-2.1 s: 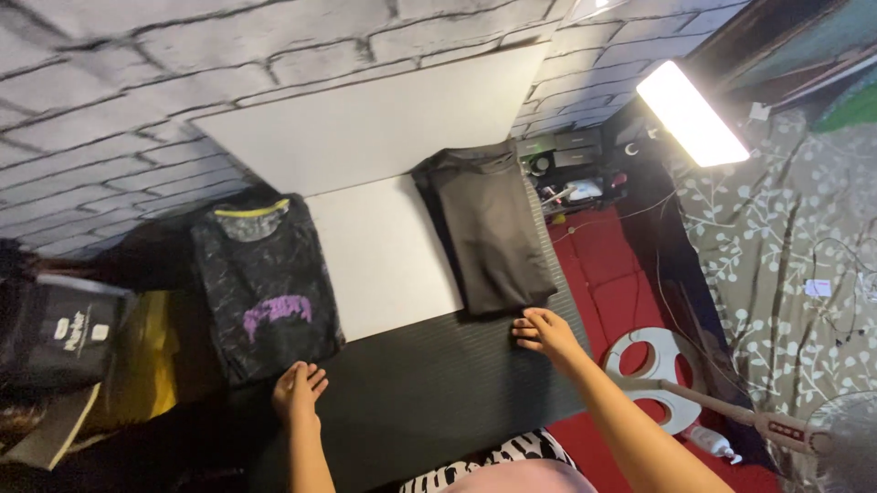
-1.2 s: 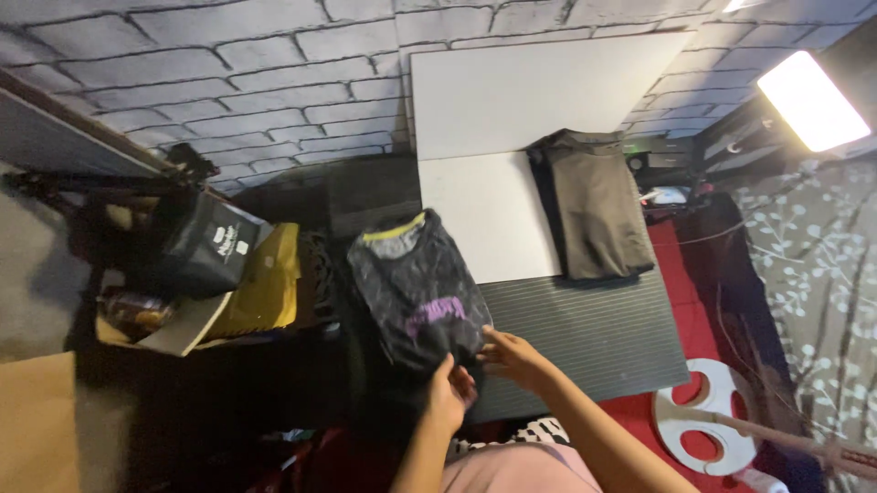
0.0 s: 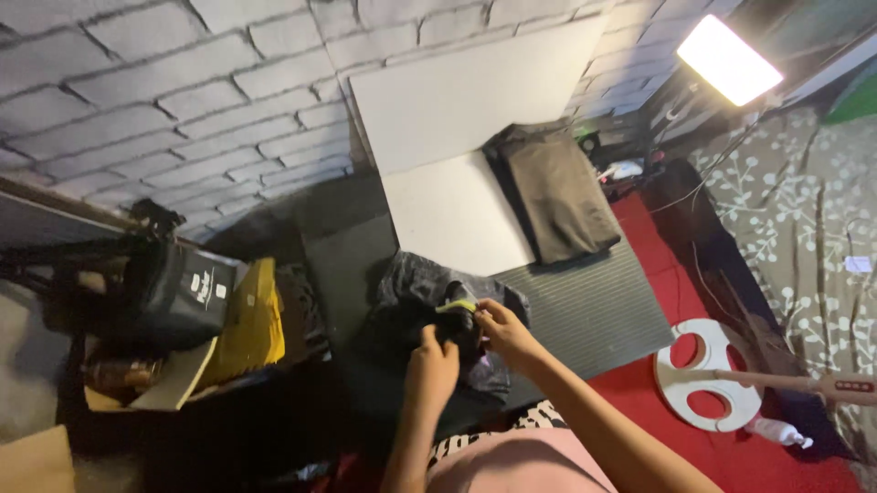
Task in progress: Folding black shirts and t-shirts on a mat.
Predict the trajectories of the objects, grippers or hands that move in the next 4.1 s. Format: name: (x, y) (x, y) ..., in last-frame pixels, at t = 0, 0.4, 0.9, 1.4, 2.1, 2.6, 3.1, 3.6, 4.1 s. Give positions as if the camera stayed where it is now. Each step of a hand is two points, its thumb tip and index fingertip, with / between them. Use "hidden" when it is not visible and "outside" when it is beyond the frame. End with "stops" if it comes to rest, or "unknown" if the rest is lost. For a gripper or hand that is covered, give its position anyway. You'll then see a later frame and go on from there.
black mottled t-shirt with pink print: (445, 322) (447, 317) (447, 309) (400, 344) (464, 241) (515, 247) (511, 254) (517, 250) (503, 259)
left hand: (446, 338)/(438, 334) (419, 314)/(427, 296) (390, 258)/(393, 255) (316, 306)/(319, 298) (475, 81)/(470, 72) (501, 208)/(487, 191) (426, 289)/(401, 287) (398, 276)/(381, 288) (388, 265)/(370, 262)
right hand: (475, 315)/(468, 316) (468, 343)/(469, 313) (533, 287)/(537, 274) (497, 342)/(512, 323) (580, 304)/(575, 307) (620, 288)/(627, 292) (620, 294)/(619, 296) (641, 292)/(649, 299) (629, 320)/(648, 322)

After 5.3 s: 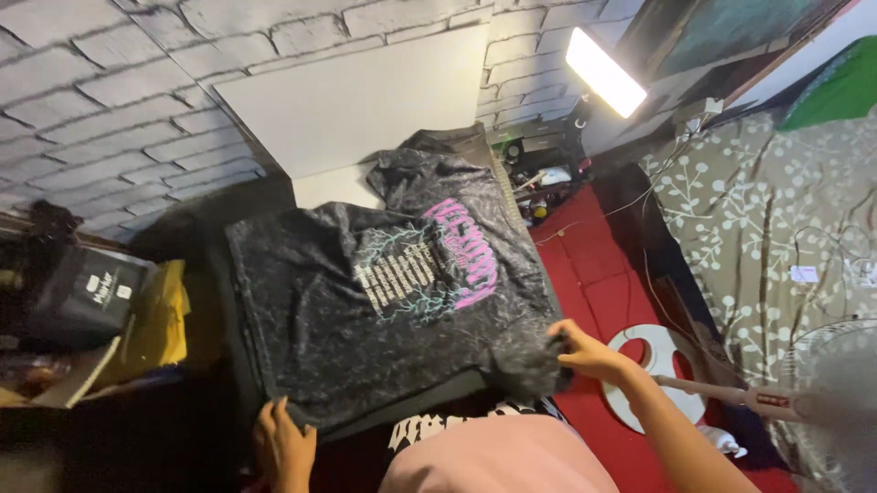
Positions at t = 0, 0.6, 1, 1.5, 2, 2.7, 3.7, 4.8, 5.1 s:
black mottled t-shirt with pink print: (397, 285) (405, 281) (396, 285) (375, 262) (379, 263) (382, 293) (389, 294) (378, 294) (372, 296)
left hand: (304, 426)/(277, 406) (303, 448)/(292, 430) (291, 444)/(287, 441) (234, 352)/(221, 352) (265, 386)/(250, 389) (357, 340)/(347, 331) (460, 289)/(453, 290) (447, 287)/(431, 282) (444, 285)/(438, 274)
right hand: (561, 362)/(548, 337) (570, 326)/(557, 315) (567, 342)/(553, 331) (508, 205)/(504, 212) (523, 276)/(535, 273) (525, 322)/(537, 313) (515, 293)/(517, 290) (502, 278)/(511, 264) (488, 269)/(497, 263)

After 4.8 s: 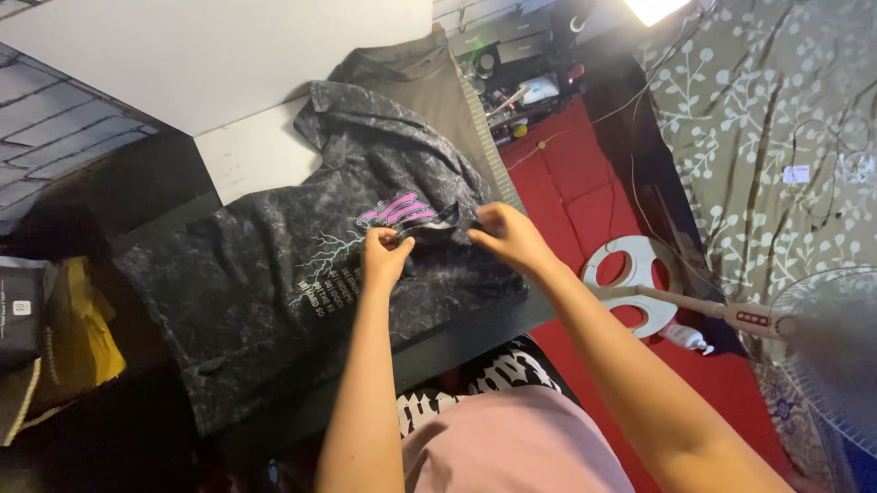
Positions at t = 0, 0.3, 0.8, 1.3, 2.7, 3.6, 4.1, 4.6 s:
black mottled t-shirt with pink print: (329, 260) (323, 262) (326, 272) (332, 280) (280, 260) (300, 245) (306, 277) (330, 278)
left hand: (410, 239)/(392, 234) (406, 241)/(398, 227) (400, 255)/(399, 241) (394, 328)/(396, 322) (120, 273)/(107, 261) (118, 272)/(109, 260) (166, 366)/(166, 348) (346, 264)/(341, 251)
right hand: (471, 235)/(481, 216) (455, 221)/(465, 211) (467, 235)/(471, 216) (484, 296)/(475, 282) (387, 214)/(389, 199) (385, 77)/(396, 77) (449, 233)/(449, 221) (450, 225)/(467, 203)

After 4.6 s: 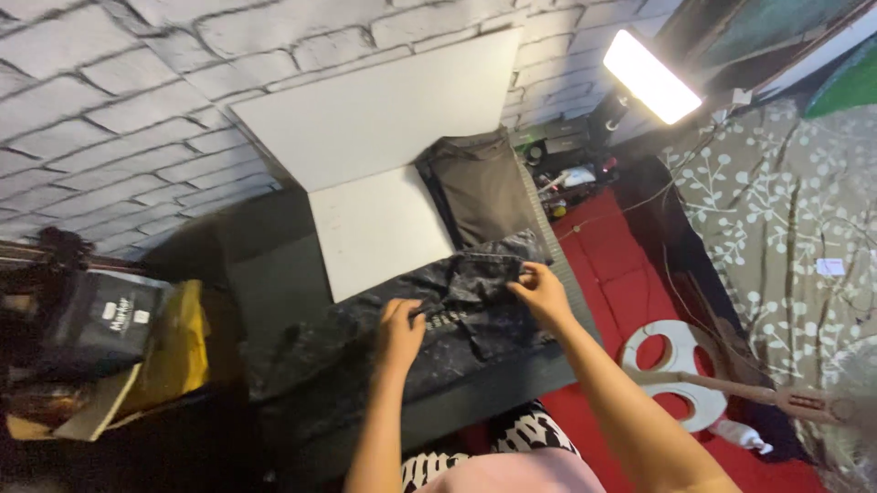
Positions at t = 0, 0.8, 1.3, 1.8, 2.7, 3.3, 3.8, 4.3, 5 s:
black mottled t-shirt with pink print: (404, 329) (417, 331) (415, 332) (401, 331) (389, 330) (432, 330) (467, 312) (488, 306) (452, 293)
left hand: (421, 315)/(417, 303) (465, 307)/(451, 304) (457, 302)/(438, 297) (293, 391)/(278, 387) (283, 385)/(269, 387) (353, 382)/(361, 359) (391, 355)/(365, 353) (435, 334)/(416, 337) (459, 341)/(465, 331)
right hand: (511, 284)/(524, 266) (523, 272)/(515, 255) (498, 302)/(496, 287) (496, 303)/(491, 283) (304, 380)/(323, 370) (362, 367)/(374, 340) (502, 280)/(506, 270) (540, 278)/(555, 261) (462, 282)/(454, 286)

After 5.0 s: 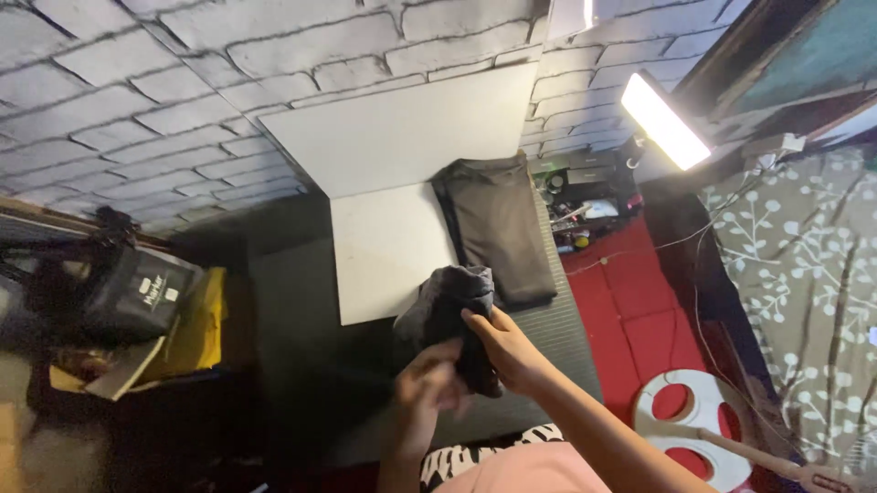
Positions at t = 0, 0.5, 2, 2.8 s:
black mottled t-shirt with pink print: (449, 322) (460, 280) (498, 220) (480, 257)
plain folded dark shirt: (497, 227) (497, 227) (497, 227) (475, 328)
left hand: (444, 371)/(455, 361) (376, 278)/(418, 261) (484, 277)/(480, 275) (445, 316)/(453, 309)
right hand: (461, 313)/(454, 315) (500, 256)/(488, 250) (531, 276)/(521, 294) (514, 289)/(511, 284)

